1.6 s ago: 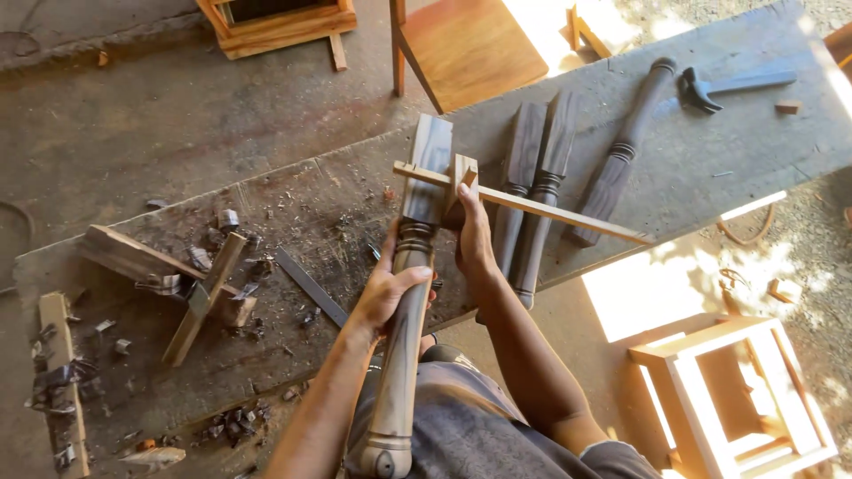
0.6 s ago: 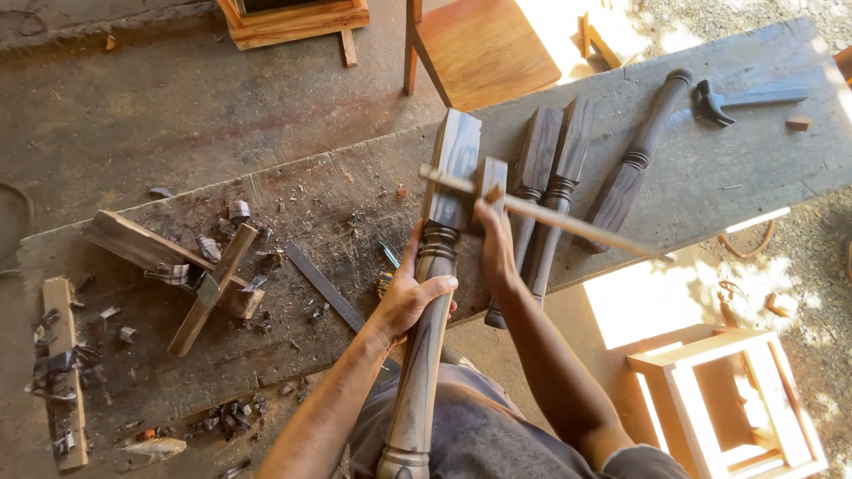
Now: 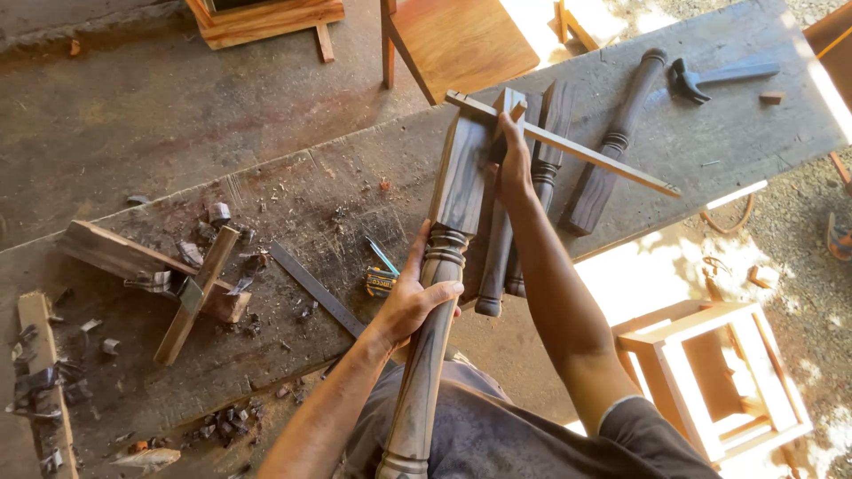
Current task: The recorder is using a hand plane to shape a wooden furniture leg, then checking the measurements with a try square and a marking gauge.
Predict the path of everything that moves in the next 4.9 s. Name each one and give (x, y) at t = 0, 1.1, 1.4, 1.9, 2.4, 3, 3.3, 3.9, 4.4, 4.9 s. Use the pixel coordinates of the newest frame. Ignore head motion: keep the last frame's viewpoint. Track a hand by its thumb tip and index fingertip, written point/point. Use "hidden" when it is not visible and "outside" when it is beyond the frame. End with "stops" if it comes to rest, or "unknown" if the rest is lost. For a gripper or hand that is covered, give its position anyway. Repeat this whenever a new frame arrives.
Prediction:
turned dark wooden furniture leg: (441, 273) (471, 195) (482, 221) (438, 250) (392, 297) (383, 301) (382, 300) (398, 298) (400, 292) (406, 283)
wooden marking gauge with long beam: (530, 130) (660, 175) (624, 211) (553, 303) (474, 370) (458, 267) (460, 264) (481, 397) (489, 418) (487, 388)
left hand: (455, 290)/(424, 223) (444, 240)/(440, 193) (470, 232)/(481, 201) (407, 319)/(434, 321) (370, 351)/(415, 348) (356, 353)/(403, 355) (362, 354)/(399, 354) (379, 363)/(412, 354) (381, 362)/(404, 348) (418, 354)/(414, 325)
right hand: (507, 122)/(493, 123) (707, 204)/(672, 165) (699, 265)/(670, 222) (599, 339)/(560, 300) (442, 400)/(439, 373) (400, 293)/(405, 283) (412, 286)/(411, 276) (431, 442)/(446, 404) (449, 448)/(453, 418) (498, 407)/(447, 388)

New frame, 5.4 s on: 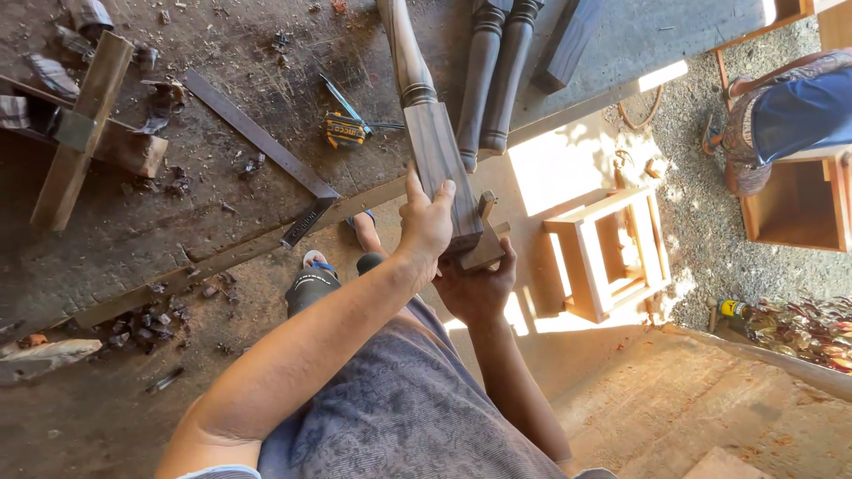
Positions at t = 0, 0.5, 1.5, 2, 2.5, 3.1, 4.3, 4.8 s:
turned dark wooden furniture leg: (419, 96) (387, 101) (131, 320) (93, 255) (29, 312) (47, 296) stops
wooden marking gauge with long beam: (485, 237) (457, 212) (389, 8) stops
wooden hand plane with cross handle: (33, 117) (33, 117) (33, 117) (33, 117) outside (23, 284) outside outside
left hand: (448, 182)/(415, 159) (390, 149)/(400, 161) (137, 422)/(47, 394) outside/(8, 272) outside (103, 276)/(59, 303) (59, 284)/outside outside
right hand: (508, 239)/(458, 219) (468, 221)/(433, 205) (250, 78)/(231, 33) (83, 170)/outside (52, 252)/outside (80, 271)/outside (59, 260)/outside outside

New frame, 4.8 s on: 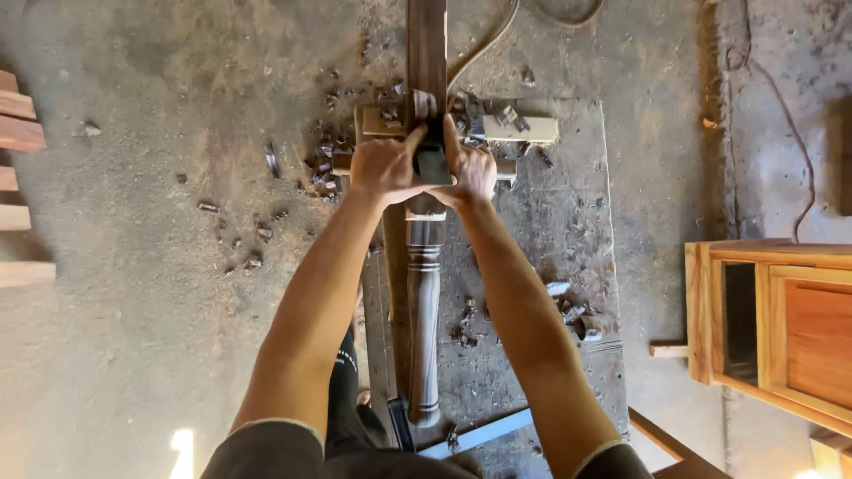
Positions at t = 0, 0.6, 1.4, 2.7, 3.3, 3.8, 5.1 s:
turned dark wooden furniture leg: (423, 266) (423, 266) (423, 266) (423, 266) (423, 266) (458, 278) (408, 261)
wooden hand plane with cross handle: (427, 100) (431, 101) (437, 148) (439, 138) (545, 267) (585, 307) (528, 281)
left hand: (437, 192)/(420, 133) (441, 186)/(428, 138) (456, 234)/(433, 177) (440, 207)/(427, 164) (442, 286)/(396, 257) (458, 321)/(448, 274) (424, 288)/(384, 259)
right hand: (418, 186)/(453, 120) (432, 172)/(458, 112) (433, 217)/(466, 159) (443, 195)/(463, 137) (505, 327)/(561, 281) (537, 356)/(606, 330) (499, 351)/(553, 302)

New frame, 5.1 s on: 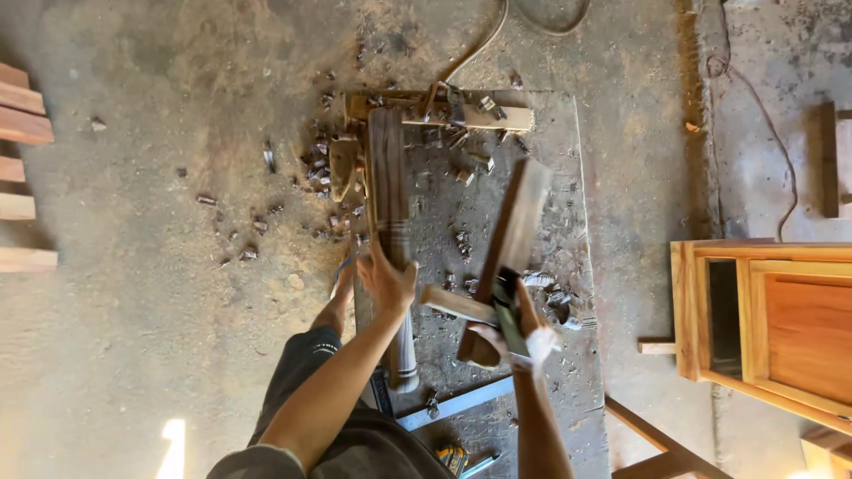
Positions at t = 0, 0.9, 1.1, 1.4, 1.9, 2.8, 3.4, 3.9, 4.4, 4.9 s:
turned dark wooden furniture leg: (394, 242) (382, 226) stops
wooden hand plane with cross handle: (507, 263) (396, 109) (400, 126) (399, 119) (396, 113) (401, 93) (388, 113) (387, 52) (379, 165) (377, 118)
left hand: (410, 269)/(372, 241) (408, 190)/(392, 142) (410, 200)/(394, 151) (415, 196)/(392, 146) (411, 185)/(387, 132) (409, 180)/(395, 142) (392, 197)/(384, 155) (400, 152)/(382, 95) (372, 246)/(377, 193) (387, 183)/(375, 137)
right hand: (476, 323)/(527, 278) (398, 182)/(420, 123) (396, 195)/(423, 134) (398, 194)/(420, 128) (394, 170)/(416, 115) (401, 181)/(424, 114) (393, 186)/(414, 134) (388, 145)/(407, 83) (388, 223)/(400, 186) (377, 175)/(391, 127)

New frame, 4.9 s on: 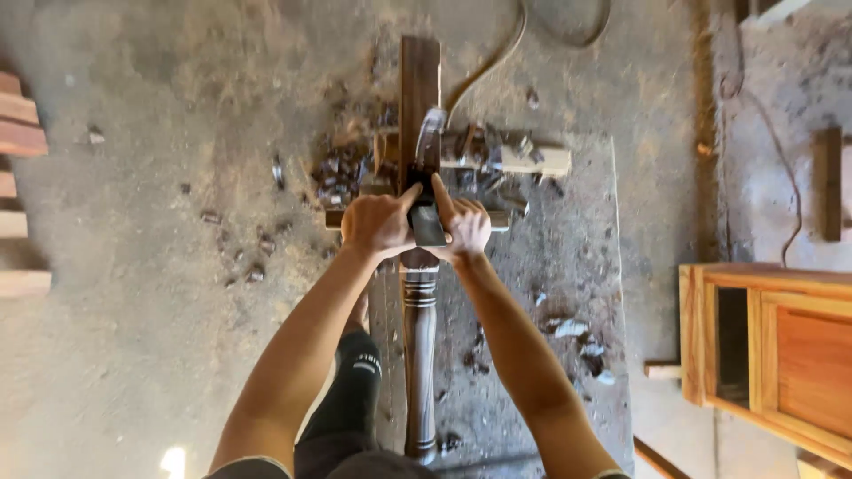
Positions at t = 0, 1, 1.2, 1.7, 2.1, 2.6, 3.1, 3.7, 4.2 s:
wooden hand plane with cross handle: (421, 153) (581, 288) (625, 390) outside outside outside outside outside outside
metal try square with black handle: (483, 447) (479, 460) (446, 405) (449, 431) outside outside outside outside outside
left hand: (430, 225)/(417, 173) (424, 438)/(404, 381) (408, 461)/(391, 425) outside/(405, 472) outside outside outside outside outside
right hand: (417, 213)/(435, 162) (551, 348)/(591, 313) (622, 439)/(606, 435) outside outside outside outside outside outside

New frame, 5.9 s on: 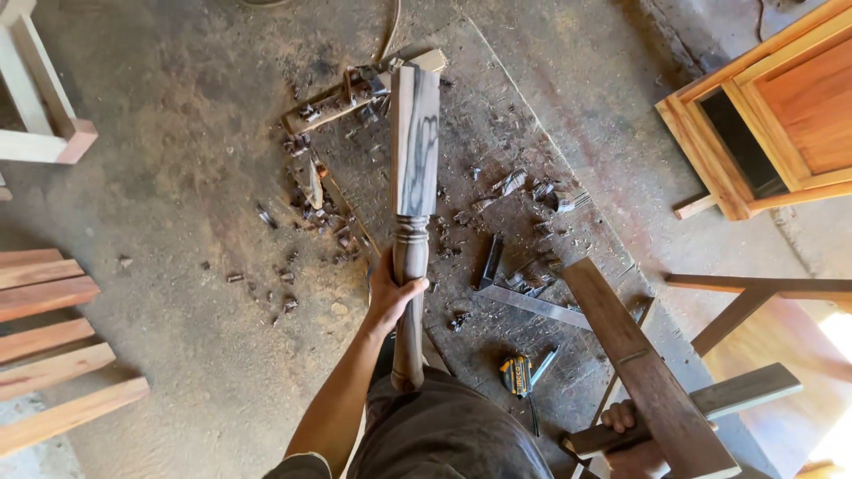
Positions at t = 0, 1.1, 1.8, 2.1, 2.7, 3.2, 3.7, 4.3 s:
turned dark wooden furniture leg: (411, 233) (370, 237) (353, 204) stops
wooden hand plane with cross handle: (646, 370) hidden (320, 125) (347, 147) (310, 102) (311, 100) (298, 76) (290, 77)
left hand: (425, 280)/(405, 241) (406, 261)/(362, 248) (375, 202)/(332, 152) (387, 218)/(352, 175) (348, 163)/(319, 130) (347, 164)/(322, 128) (336, 137)/(308, 107) (319, 128)/(296, 107)

